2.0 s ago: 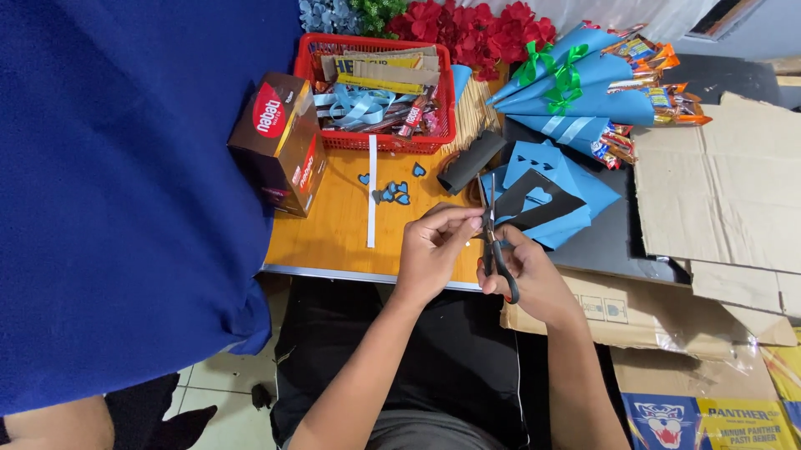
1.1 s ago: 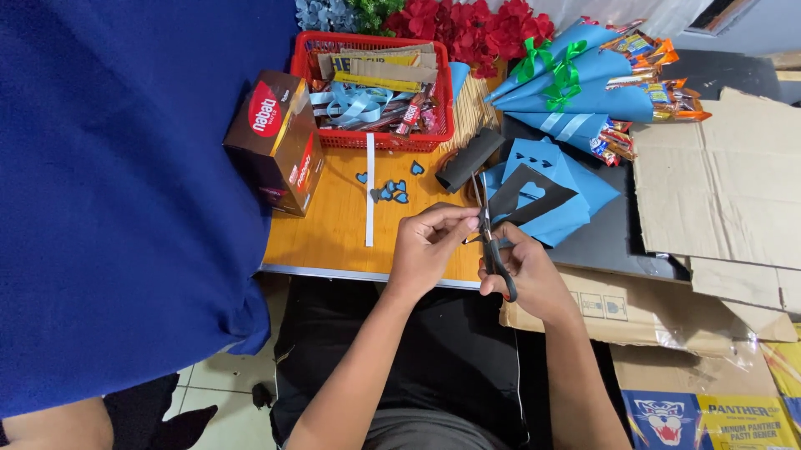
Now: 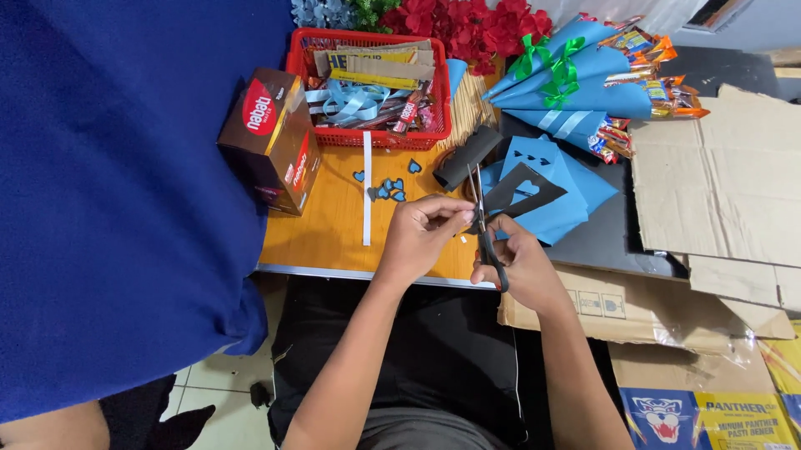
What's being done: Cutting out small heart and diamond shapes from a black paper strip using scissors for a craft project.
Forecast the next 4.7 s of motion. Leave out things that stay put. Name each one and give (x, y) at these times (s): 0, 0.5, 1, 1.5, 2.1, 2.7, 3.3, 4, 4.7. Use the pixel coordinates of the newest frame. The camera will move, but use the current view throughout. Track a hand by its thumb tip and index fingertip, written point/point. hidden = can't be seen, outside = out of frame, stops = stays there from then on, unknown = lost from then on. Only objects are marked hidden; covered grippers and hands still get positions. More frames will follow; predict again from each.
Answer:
black-handled scissors: (482, 225) (483, 213) (503, 187) (504, 183) (479, 208) (473, 212) stops
black paper strip with heart-shaped holes: (516, 196) (517, 189) (477, 253) stops
small black paper heart: hidden hidden (459, 189) (446, 196) (454, 204) (460, 208) (463, 208) (456, 205) (445, 212)
left hand: (469, 218)/(474, 205) (470, 207)/(478, 196) (454, 197)/(462, 180) (443, 201)/(441, 186) (455, 211)/(449, 193) (459, 217)/(453, 196) (463, 218)/(459, 202) (455, 215)/(455, 206) (436, 213)/(432, 193)
right hand: (461, 278)/(482, 247) (461, 261)/(481, 232) (461, 207)/(482, 205) (457, 202)/(490, 197) (492, 235)/(503, 207) (484, 202)/(476, 197) (472, 211)/(466, 205) (460, 207)/(462, 203) (454, 216)/(461, 203)

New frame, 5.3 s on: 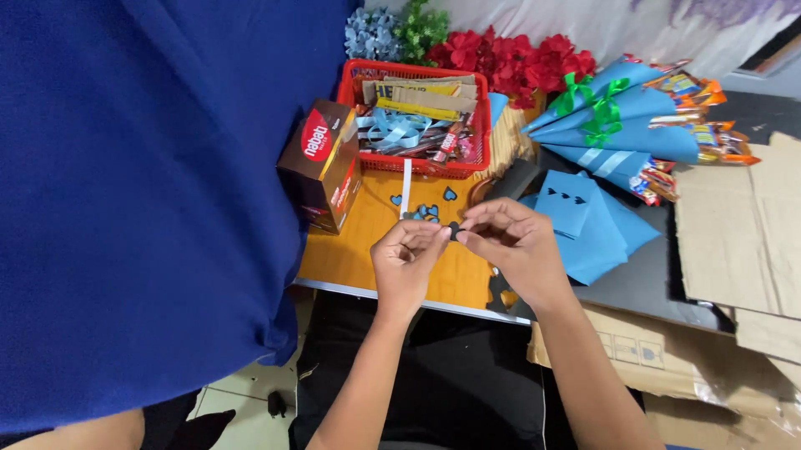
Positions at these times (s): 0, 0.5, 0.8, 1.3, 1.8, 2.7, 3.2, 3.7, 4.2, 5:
black-handled scissors: (505, 244) (505, 244) (505, 244) (505, 244) (505, 244) (505, 244) (505, 244) (507, 242) (496, 241) (521, 249)
small black paper heart: (454, 231) (432, 213) (408, 216) (407, 218) (418, 201) (444, 203) (455, 215) stops
left hand: (449, 231)/(441, 226) (394, 214)/(388, 204) (406, 225)/(397, 203) (411, 228)/(399, 208) (412, 211)/(403, 195) (427, 197)/(423, 190) (434, 203)/(431, 192) (482, 247)/(488, 225) (499, 278)/(502, 255) (500, 278)/(494, 259)
right hand: (459, 240)/(466, 218) (434, 208)/(437, 196) (416, 212)/(415, 199) (409, 213)/(405, 198) (423, 198)/(421, 184) (453, 198)/(450, 187) (472, 200)/(464, 186) (527, 249)/(522, 229) (521, 271)/(521, 246) (547, 275)/(554, 248)

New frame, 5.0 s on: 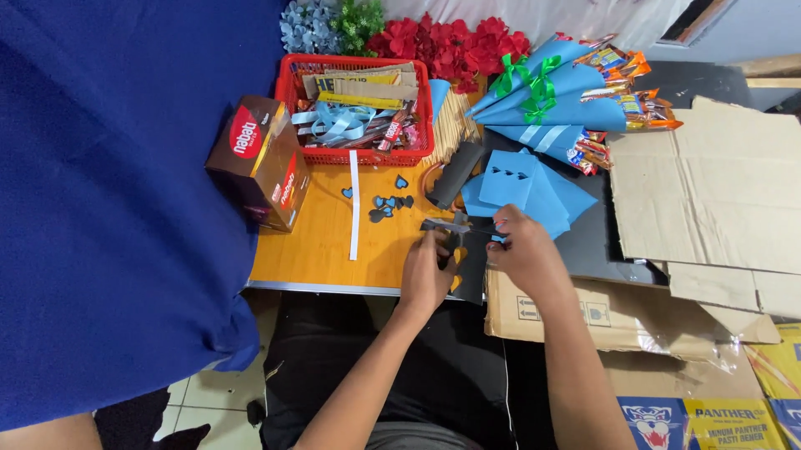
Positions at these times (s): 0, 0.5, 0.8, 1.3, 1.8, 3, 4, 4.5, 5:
black-handled scissors: (473, 229) (534, 236) (522, 225) (531, 200) (510, 214) (505, 218) (481, 211) (477, 209) (477, 203)
black paper strip with heart-shaped holes: (466, 260) (448, 236) (449, 229) (436, 187) (435, 210) (438, 202) (483, 260) (484, 261) (479, 250)
left hand: (452, 259)/(445, 241) (428, 243)/(426, 236) (425, 238)/(421, 218) (422, 203)/(427, 196) (410, 226)/(415, 227) (415, 217)/(422, 214) (455, 245)/(467, 256) (457, 245)/(474, 250) (447, 240)/(465, 243)
right hand: (494, 251)/(499, 224) (516, 271)/(539, 254) (493, 248)/(520, 231) (493, 223)/(521, 202) (460, 248)/(500, 214) (511, 220)/(486, 231) (483, 228)/(480, 238) (486, 240)/(483, 249) (478, 237)/(477, 252)

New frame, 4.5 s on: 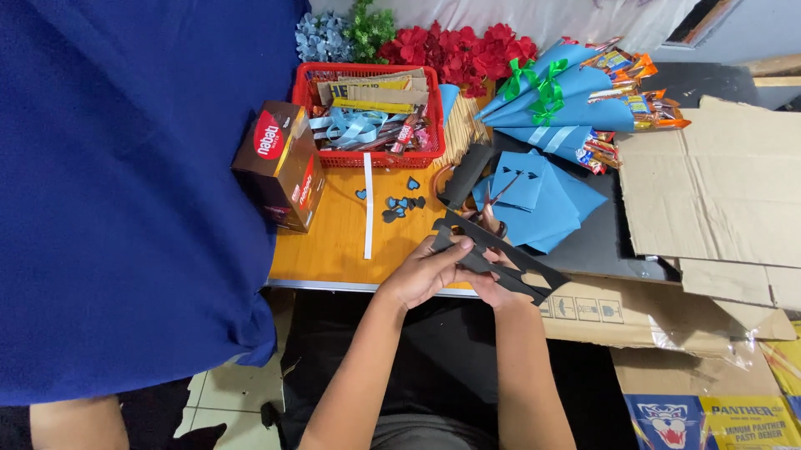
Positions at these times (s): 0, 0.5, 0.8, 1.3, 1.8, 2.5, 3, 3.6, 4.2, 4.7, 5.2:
black-handled scissors: (492, 202) (490, 200) (490, 204) (493, 205) (491, 203) (499, 205) (493, 205) (494, 204) (497, 202) (522, 209) (537, 211)
black paper strip with heart-shaped holes: (498, 256) (493, 247) (497, 248) (495, 247) (490, 249) (484, 251) (492, 270) (493, 268) (468, 244) (458, 200) (475, 203)
left hand: (473, 237)/(490, 241) (464, 233)/(480, 235) (467, 234)/(484, 236) (463, 233)/(482, 236) (463, 235)/(478, 236) (456, 235)/(468, 242) (471, 252)/(477, 268) (468, 253)/(478, 265) (444, 233)/(451, 236) (428, 210)/(443, 218) (434, 231)/(411, 202)
right hand: (499, 236)/(497, 245) (490, 235)/(490, 250) (495, 235)/(489, 244) (498, 234)/(487, 232) (501, 227)/(484, 211) (492, 224)/(478, 215) (478, 264)/(481, 207) (470, 265)/(475, 202) (475, 220)/(462, 226) (461, 216)/(491, 202) (471, 214)/(509, 203)

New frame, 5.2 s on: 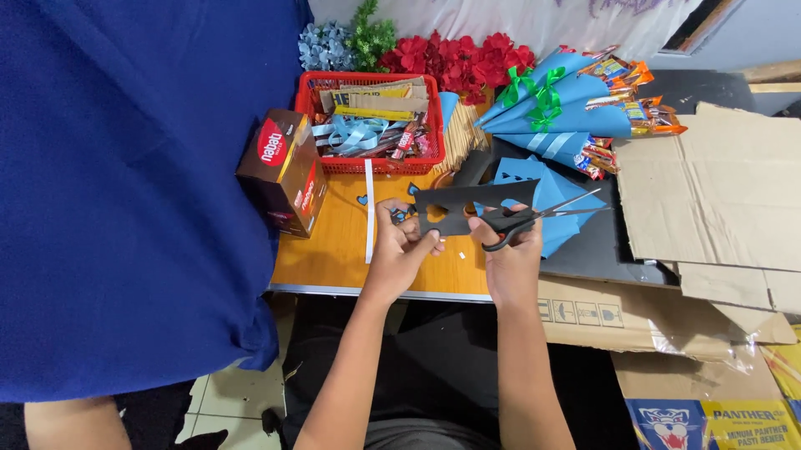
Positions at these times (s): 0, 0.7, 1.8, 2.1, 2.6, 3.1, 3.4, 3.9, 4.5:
black-handled scissors: (536, 216) (530, 213) (472, 221) (444, 243) stops
black paper strip with heart-shaped holes: (474, 209) (468, 209) (408, 166) (430, 177) (440, 181) stops
left hand: (434, 237)/(412, 208) (445, 242)/(454, 224) (416, 219)/(415, 210) (427, 227)/(425, 218) (434, 234)/(441, 221) stops
right hand: (470, 220)/(508, 209) (469, 229)/(505, 215) (441, 247)/(450, 242) (425, 275)/(436, 268) (427, 271)/(438, 265) (430, 271)/(443, 266) (430, 274)/(443, 268) (431, 276)/(442, 272) (429, 280)/(437, 273)

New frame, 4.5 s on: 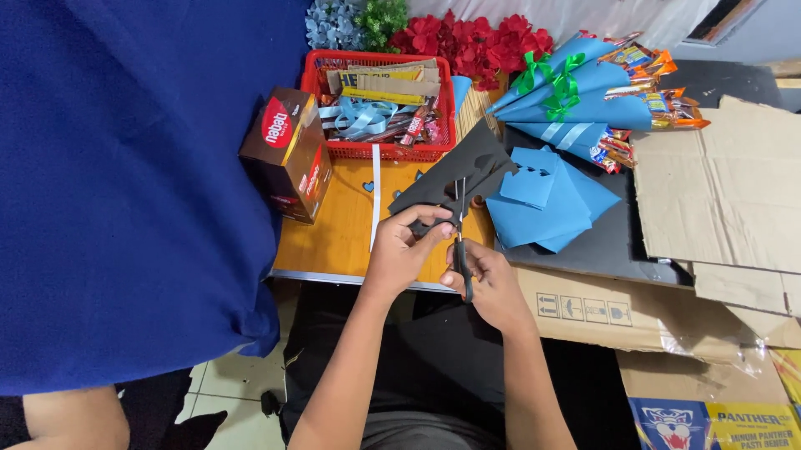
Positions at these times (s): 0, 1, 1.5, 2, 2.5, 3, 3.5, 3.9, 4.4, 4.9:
black paper strip with heart-shaped holes: (456, 175) (459, 176) (466, 177) (467, 175) (482, 179) (480, 178) (483, 185) (486, 199) (491, 211) (491, 222)
right hand: (439, 274)/(447, 266) (438, 270)/(443, 271) (441, 266)/(444, 265) (439, 269)/(445, 267) (442, 264)/(451, 260) (440, 265)/(450, 261) (439, 272)/(449, 262) (438, 278)/(446, 268) (440, 292)/(459, 286) (443, 298)/(461, 285)

